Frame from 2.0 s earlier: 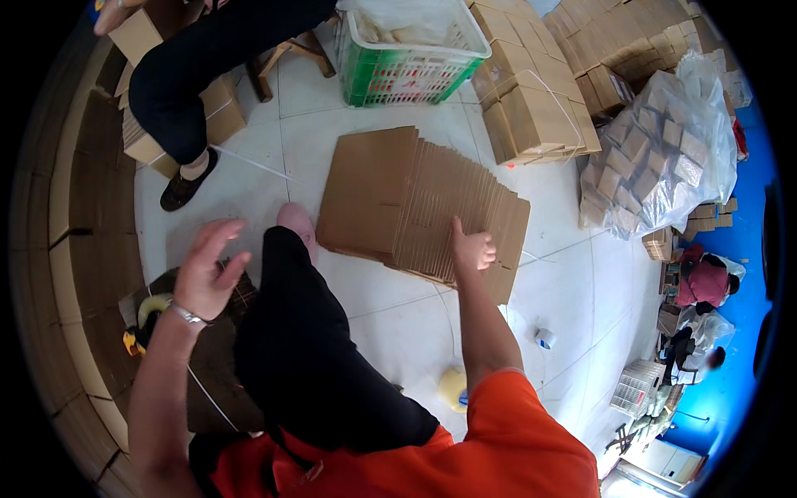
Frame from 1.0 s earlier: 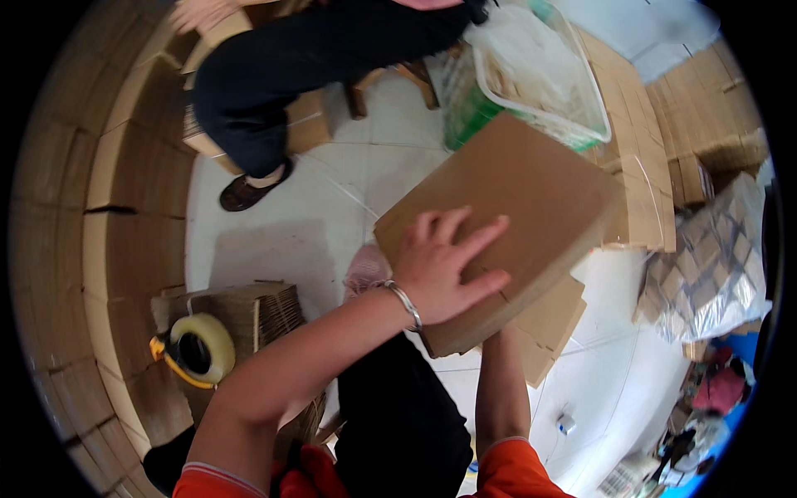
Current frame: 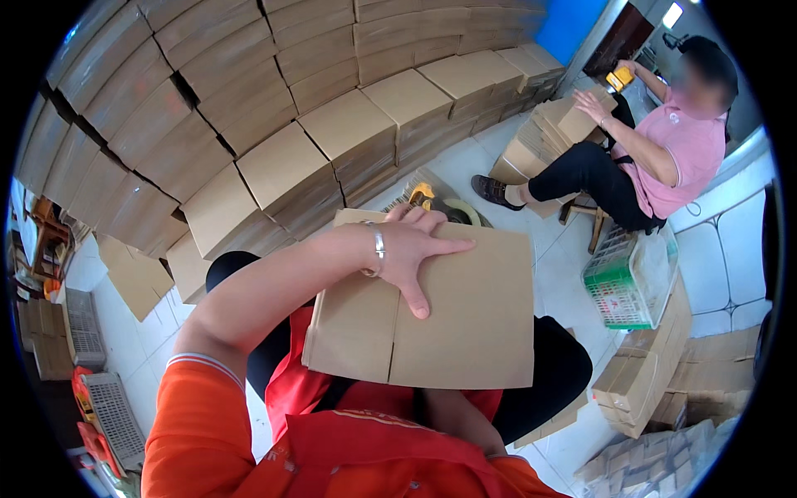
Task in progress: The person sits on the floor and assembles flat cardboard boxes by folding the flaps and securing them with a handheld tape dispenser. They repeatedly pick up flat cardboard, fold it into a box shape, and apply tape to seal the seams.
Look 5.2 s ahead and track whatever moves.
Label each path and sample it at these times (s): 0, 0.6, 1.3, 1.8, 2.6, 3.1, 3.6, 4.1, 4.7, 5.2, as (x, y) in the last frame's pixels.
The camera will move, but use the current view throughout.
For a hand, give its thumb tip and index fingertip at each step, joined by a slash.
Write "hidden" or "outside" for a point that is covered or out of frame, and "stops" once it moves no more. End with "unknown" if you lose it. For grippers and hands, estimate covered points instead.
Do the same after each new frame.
stack of flat cardboard boxes: (423, 305) (409, 302) (360, 350) stops
brown cardboard box: hidden hidden (424, 304) (397, 339) (463, 303) (436, 318) (456, 328) (427, 322) (383, 321) (434, 329)
left hand: (410, 313)/(469, 243) (410, 313)/(456, 264) (372, 285)/(345, 260) (344, 259)/(329, 223) (388, 245)/(381, 190) (402, 223)/(405, 207) (377, 301)/(388, 283) (477, 362)/(485, 279) (476, 292)/(460, 245) (447, 285)/(421, 224)
right hand: (443, 319)/(422, 310) (451, 347)/(431, 341) (500, 318)/(512, 305) (535, 419)/(505, 354) (552, 300)/(540, 253) (440, 415)/(443, 401) (422, 365)/(441, 359) (450, 325)/(452, 300) (479, 365)/(498, 312) (510, 316)/(532, 260)

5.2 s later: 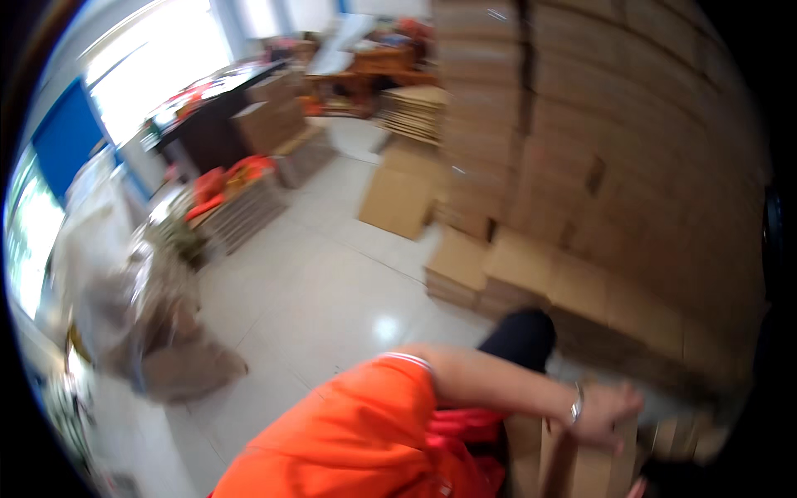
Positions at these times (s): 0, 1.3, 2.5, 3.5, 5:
brown cardboard box: (592, 463) (590, 439) (563, 456) (545, 463) (583, 467)
yellow tape dispenser: hidden (605, 408) (635, 467) (593, 418) outside
left hand: (612, 450)/(630, 410) (566, 431)/(593, 399) (638, 405)/(631, 418) (538, 405)/(553, 396) (543, 495)/(602, 497)
right hand: (614, 492)/(648, 474) (604, 407)/(602, 411) outside/(638, 478) (601, 401)/(597, 431) unknown

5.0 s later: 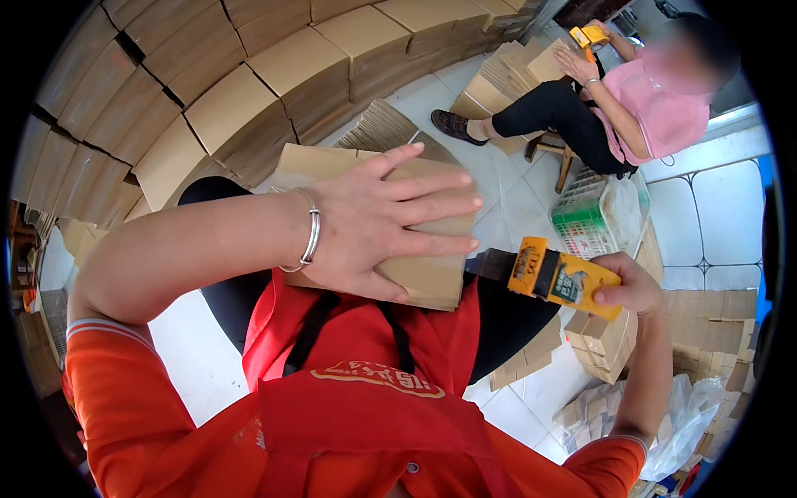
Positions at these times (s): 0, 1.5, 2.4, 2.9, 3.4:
brown cardboard box: (398, 230) (134, 240) (111, 223) stops
yellow tape dispenser: (563, 278) (492, 217) (507, 255) (573, 246) (542, 217)
flat brown cardboard box: hidden (385, 228) (382, 227) (402, 222) (453, 224)
left hand: (398, 292)/(473, 235) (161, 268)/(142, 241) (357, 199)/(355, 149) (336, 190)/(317, 163) (398, 273)/(379, 246)
right hand: (592, 297)/(580, 286) (516, 223)/(513, 224) (539, 254)/(533, 234) (595, 258)/(582, 240) (553, 181)/(533, 189)

